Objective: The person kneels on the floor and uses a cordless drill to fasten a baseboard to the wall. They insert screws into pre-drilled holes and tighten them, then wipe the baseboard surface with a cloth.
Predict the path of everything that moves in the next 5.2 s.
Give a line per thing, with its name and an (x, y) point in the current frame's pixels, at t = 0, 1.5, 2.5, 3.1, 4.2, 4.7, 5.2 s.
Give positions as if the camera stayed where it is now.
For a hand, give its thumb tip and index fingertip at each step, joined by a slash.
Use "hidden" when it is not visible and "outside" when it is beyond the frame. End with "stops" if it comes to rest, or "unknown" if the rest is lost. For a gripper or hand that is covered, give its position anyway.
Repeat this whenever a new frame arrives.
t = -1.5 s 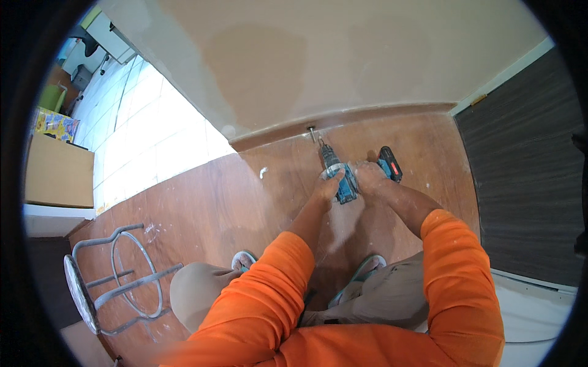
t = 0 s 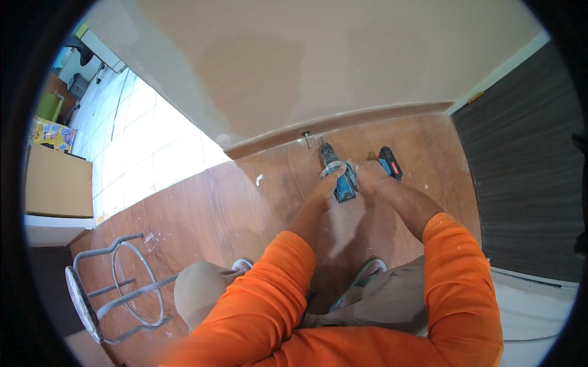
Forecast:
blue and black cordless drill: (347, 179) (342, 172) (339, 175) (338, 176) (340, 181) (350, 208) (336, 190)
left hand: (344, 167)/(345, 168) (337, 164)/(334, 161) (335, 165)/(332, 164) (333, 167)/(331, 167) (336, 172)/(334, 169) (308, 168)/(317, 173) (312, 168)/(317, 172)
right hand: (358, 182)/(352, 166) (354, 176)/(348, 160) (348, 178)/(344, 164) (348, 179)/(344, 167) (350, 185)/(345, 171) (361, 210)/(351, 195) (348, 191)/(344, 178)

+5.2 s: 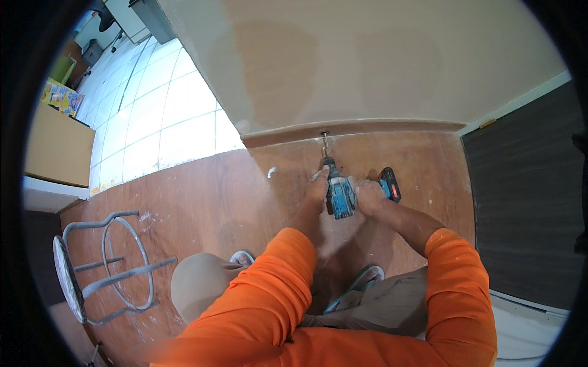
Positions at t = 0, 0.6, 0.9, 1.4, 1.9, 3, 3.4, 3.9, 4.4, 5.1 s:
blue and black cordless drill: (345, 194) (339, 181) (339, 180) (337, 181) (337, 182) (336, 184) (338, 188) (346, 210) (351, 213) (351, 216)
left hand: (325, 168)/(328, 173) (331, 160)/(331, 163) (329, 160)/(331, 164) (329, 158)/(329, 163) (330, 159)/(329, 166) (330, 162)/(328, 167) (315, 152)/(325, 160) (311, 155)/(314, 161) (313, 156)/(302, 160) (324, 144)/(315, 150)
right hand: (357, 196)/(355, 183) (348, 183)/(347, 169) (349, 182)/(348, 169) (346, 181)/(346, 171) (345, 183)/(346, 174) (347, 186)/(347, 175) (351, 191)/(350, 180) (359, 209)/(351, 196) (363, 210)/(353, 199) (362, 213)/(352, 201)

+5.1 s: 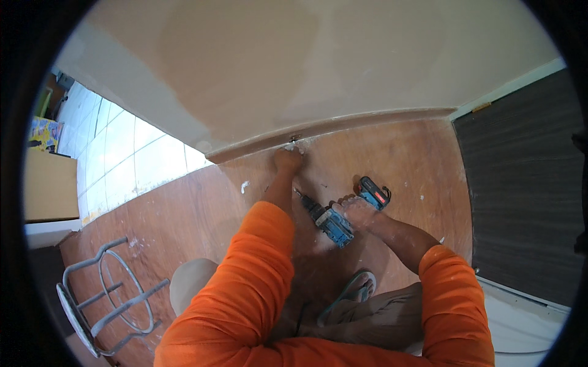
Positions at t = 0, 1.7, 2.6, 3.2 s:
blue and black cordless drill: (336, 221) (354, 266) (376, 313) (370, 330)
small metal door stop: (294, 141) (391, 159) (307, 139) (283, 143)
left hand: (300, 146)/(292, 152) (393, 161)/(397, 162) (312, 140)/(314, 140) (283, 144)/(286, 143)
right hand: (347, 216)/(336, 205) (359, 259)/(357, 253) (382, 320)/(387, 308) (351, 337)/(356, 328)

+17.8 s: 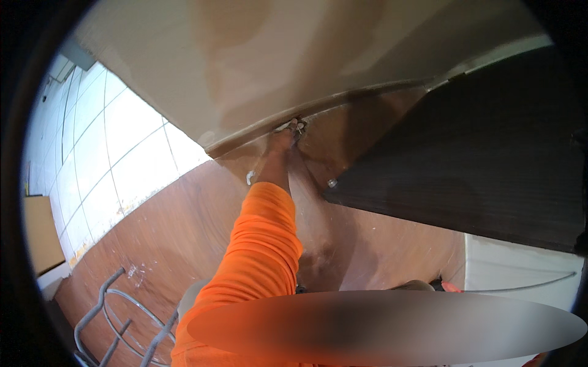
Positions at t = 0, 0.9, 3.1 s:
small metal door stop: (300, 125) (293, 118) (284, 117)
dark wood-grain door: (482, 156) (483, 182) hidden
left hand: (294, 123)/(284, 128) (289, 119)/(292, 119) (281, 118)/(285, 118)
right hand: (560, 299)/(564, 281) (507, 310)/(517, 300) unknown

